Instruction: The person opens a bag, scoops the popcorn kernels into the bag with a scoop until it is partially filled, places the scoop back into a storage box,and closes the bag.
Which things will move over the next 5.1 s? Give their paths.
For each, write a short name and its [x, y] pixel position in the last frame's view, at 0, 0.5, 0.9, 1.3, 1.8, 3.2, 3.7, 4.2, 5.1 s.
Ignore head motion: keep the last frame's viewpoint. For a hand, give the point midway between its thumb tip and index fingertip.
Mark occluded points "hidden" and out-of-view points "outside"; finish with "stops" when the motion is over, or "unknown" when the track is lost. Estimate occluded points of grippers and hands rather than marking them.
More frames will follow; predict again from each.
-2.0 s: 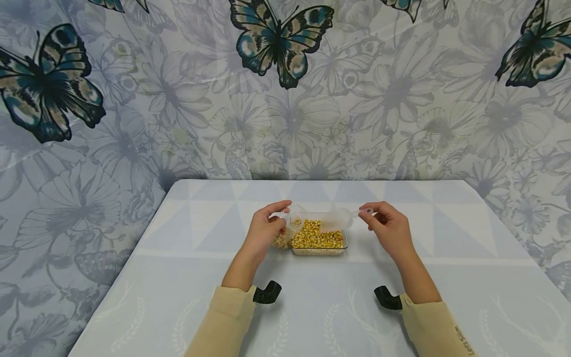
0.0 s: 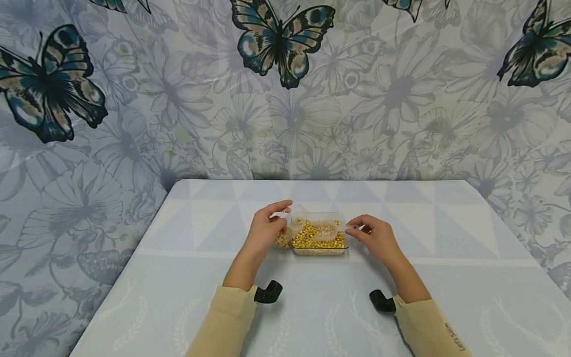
translucent plastic scoop: [328, 231] [328, 231] [328, 230] [328, 229] [329, 226] [337, 209] [336, 207] [331, 210] [329, 211]
right hand: [347, 230] [348, 228] [350, 227] [351, 227] [355, 223] [368, 210] [368, 208] [361, 210] [360, 206]

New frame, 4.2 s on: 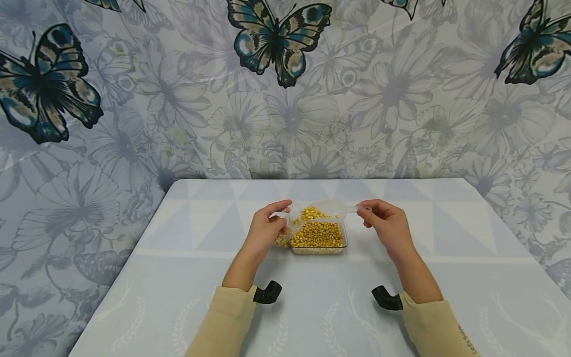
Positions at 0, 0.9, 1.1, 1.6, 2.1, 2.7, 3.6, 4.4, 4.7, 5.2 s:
translucent plastic scoop: [329, 209] [327, 210] [326, 210] [327, 210] [327, 210] [330, 209] [332, 221] [329, 226] [327, 227] [324, 231]
right hand: [359, 209] [358, 205] [358, 204] [357, 204] [357, 204] [362, 202] [358, 210] [349, 221] [348, 225] [345, 229]

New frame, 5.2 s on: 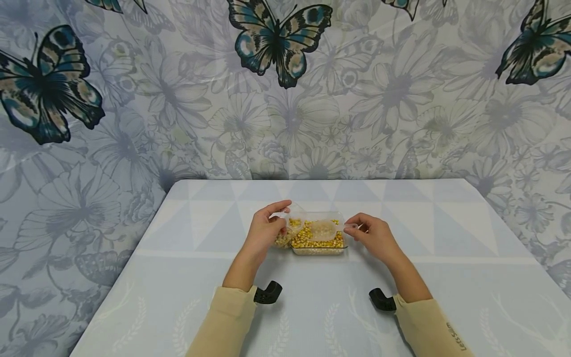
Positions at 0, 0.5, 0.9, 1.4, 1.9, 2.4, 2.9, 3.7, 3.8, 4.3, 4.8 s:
translucent plastic scoop: [325, 231] [325, 231] [326, 230] [325, 230] [326, 229] [327, 226] [329, 221] [338, 208] [338, 207] [333, 208] [329, 211]
right hand: [346, 229] [346, 229] [346, 228] [347, 228] [348, 227] [351, 224] [356, 220] [370, 209] [371, 208] [365, 209] [359, 210]

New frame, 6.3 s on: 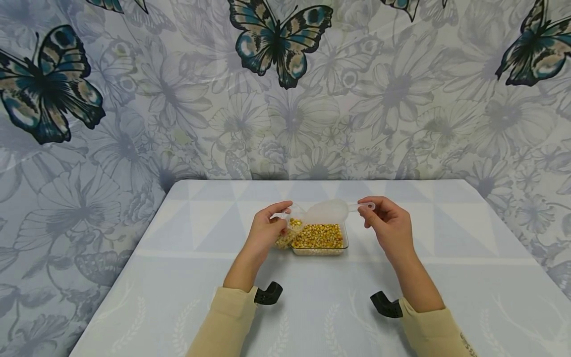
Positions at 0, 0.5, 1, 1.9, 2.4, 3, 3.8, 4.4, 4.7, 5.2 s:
translucent plastic scoop: [330, 211] [333, 211] [334, 219] [329, 227] [326, 230] [326, 231] [327, 229] [329, 222] [331, 218] [333, 211]
right hand: [361, 205] [364, 205] [360, 210] [350, 222] [345, 229] [346, 229] [350, 226] [355, 220] [359, 216] [364, 211]

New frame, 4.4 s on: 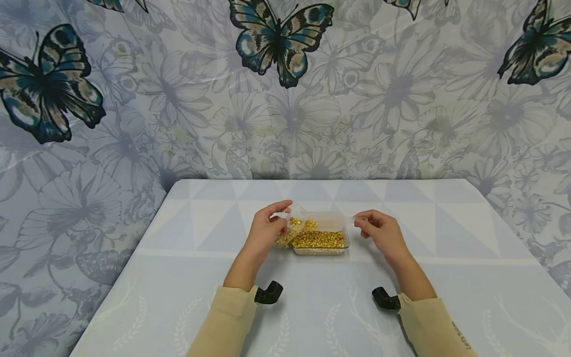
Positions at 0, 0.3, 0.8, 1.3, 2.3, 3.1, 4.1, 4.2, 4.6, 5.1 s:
translucent plastic scoop: [329, 222] [331, 217] [334, 210] [334, 206] [330, 211] [330, 211] [336, 210] [335, 212] [331, 223] [328, 228]
right hand: [356, 220] [359, 216] [365, 211] [365, 207] [361, 206] [360, 205] [366, 205] [364, 207] [357, 214] [352, 219]

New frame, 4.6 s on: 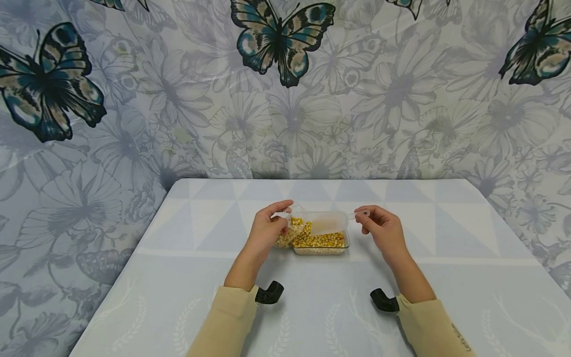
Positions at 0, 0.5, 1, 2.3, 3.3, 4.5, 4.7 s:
translucent plastic scoop: [332, 223] [328, 228] [326, 229] [328, 229] [362, 224] [383, 223] [383, 223]
clear storage box of popcorn kernels: [321, 236] [321, 236] [321, 236] [322, 234] [353, 230] [376, 228] [376, 228]
right hand: [358, 214] [353, 219] [347, 223] [343, 228] [379, 222] [403, 220] [404, 219]

